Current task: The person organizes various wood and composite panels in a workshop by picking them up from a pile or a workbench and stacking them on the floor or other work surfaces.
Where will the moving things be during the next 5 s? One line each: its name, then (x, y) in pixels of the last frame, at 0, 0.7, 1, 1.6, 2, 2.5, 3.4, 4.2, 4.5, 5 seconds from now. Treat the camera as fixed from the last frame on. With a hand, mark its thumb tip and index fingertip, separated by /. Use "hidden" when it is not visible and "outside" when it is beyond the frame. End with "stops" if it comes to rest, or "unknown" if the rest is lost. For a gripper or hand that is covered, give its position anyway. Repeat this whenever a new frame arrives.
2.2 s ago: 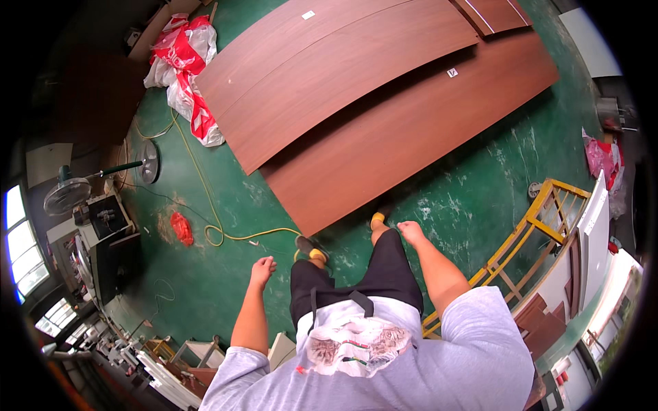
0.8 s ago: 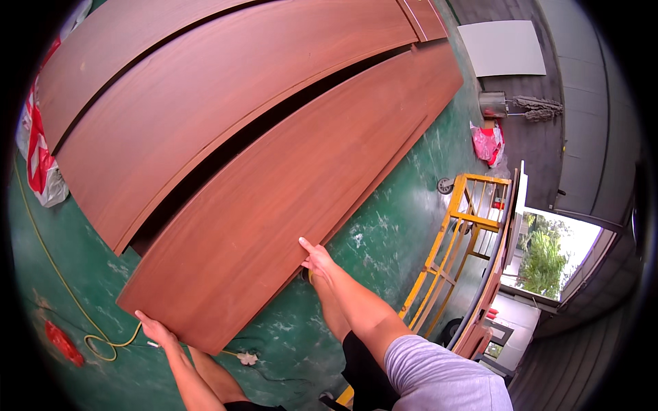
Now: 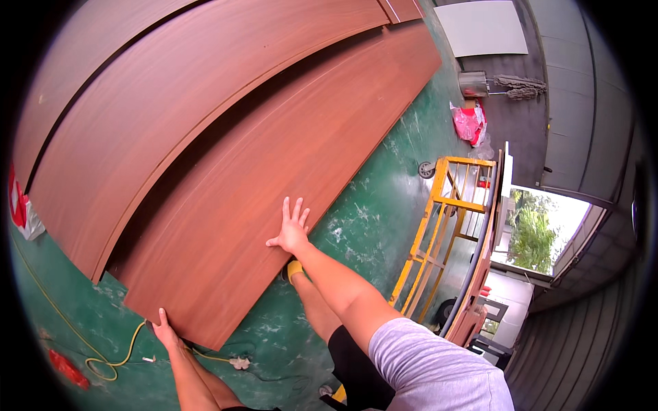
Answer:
plain long brown wood panel: (283, 182) (284, 169) (281, 148) (279, 153) (279, 153) (279, 153) hidden hidden hidden hidden
long brown wood panel with white label: (103, 31) (103, 31) (103, 31) (139, 5) (142, 17) (203, 90) (297, 157) (284, 145) (298, 140) (282, 135)
left hand: (164, 308)/(157, 306) (173, 299)/(163, 298) (77, 301)/(86, 306) (31, 174)/(28, 178) (79, 337)/(89, 340) (113, 393)/(120, 383) (134, 292)/(135, 296) (106, 280)/(115, 282) (216, 201)/(202, 180) (234, 158)/(215, 149)
right hand: (273, 246)/(293, 198) (271, 244)/(282, 198) (224, 224)/(245, 186) (233, 233)/(246, 192) (201, 141)/(207, 153) (242, 197)/(230, 194) (305, 214)/(318, 219) (292, 214)/(307, 222) (279, 251)/(287, 249) (268, 260)/(279, 261)

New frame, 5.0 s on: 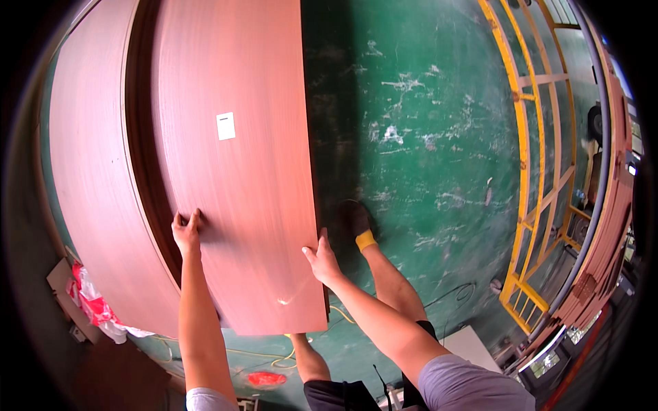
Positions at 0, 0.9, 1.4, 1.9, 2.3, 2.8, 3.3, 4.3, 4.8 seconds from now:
long brown wood panel with white label: (231, 123) (227, 139) (229, 119) (229, 119) (229, 119) (229, 119) (238, 43) hidden hidden
left hand: (202, 213)/(192, 217) (220, 277)/(217, 286) outside (285, 347)/(284, 343) (334, 182)/(327, 192) outside/(172, 11) outside (353, 160)/(357, 198) (153, 26)/(176, 53)
right hand: (308, 250)/(330, 232) (308, 279)/(323, 266) (431, 286)/(428, 287) (497, 347)/(495, 342) (593, 179)/(590, 184) outside outside (554, 2)/(555, 12) unknown

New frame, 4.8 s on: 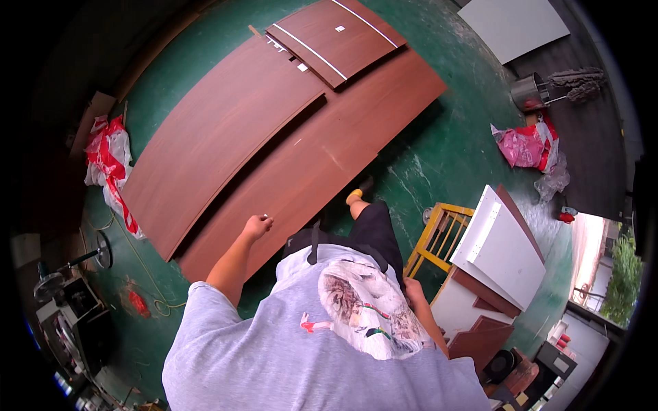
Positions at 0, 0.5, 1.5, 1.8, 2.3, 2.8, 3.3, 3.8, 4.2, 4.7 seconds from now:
white panel with drilled holes and label: (507, 250) (507, 250) (514, 260) (512, 260) (507, 252) (428, 259) (316, 264) (272, 245) (266, 238) (263, 237)
left hand: (274, 219)/(272, 223) (270, 220)/(272, 220) (490, 218)/(496, 203) (484, 215)/(488, 201) (457, 235)/(451, 224) (313, 235)/(313, 238) (191, 304)/(200, 302) (192, 308)/(202, 309) (190, 287)/(189, 292) (181, 235)/(189, 237)
right hand: (406, 278)/(402, 283) (374, 314)/(370, 314) (467, 280)/(462, 277) (462, 263)/(455, 265) (446, 284)/(440, 283) (434, 295)/(425, 287) (375, 284)/(364, 276) (315, 232)/(308, 235) (300, 234)/(303, 240) (291, 210)/(291, 198)

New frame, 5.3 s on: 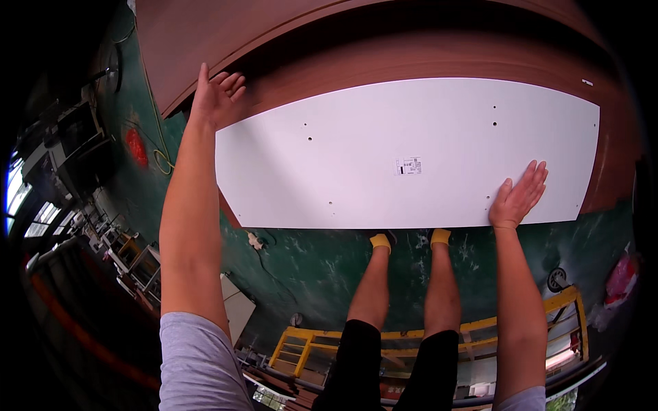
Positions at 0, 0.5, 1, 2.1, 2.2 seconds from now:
white panel with drilled holes and label: (401, 154) (396, 152) (418, 150) (377, 155) (371, 155)
left hand: (211, 70)/(227, 76) (240, 190)/(239, 196) (230, 201)/(231, 204) (212, 203)/(218, 205) (214, 203)/(218, 205)
right hand: (513, 179)/(539, 161) (568, 179)/(581, 173) (586, 168)/(584, 173) (563, 168)/(562, 173) (564, 169)/(563, 174)

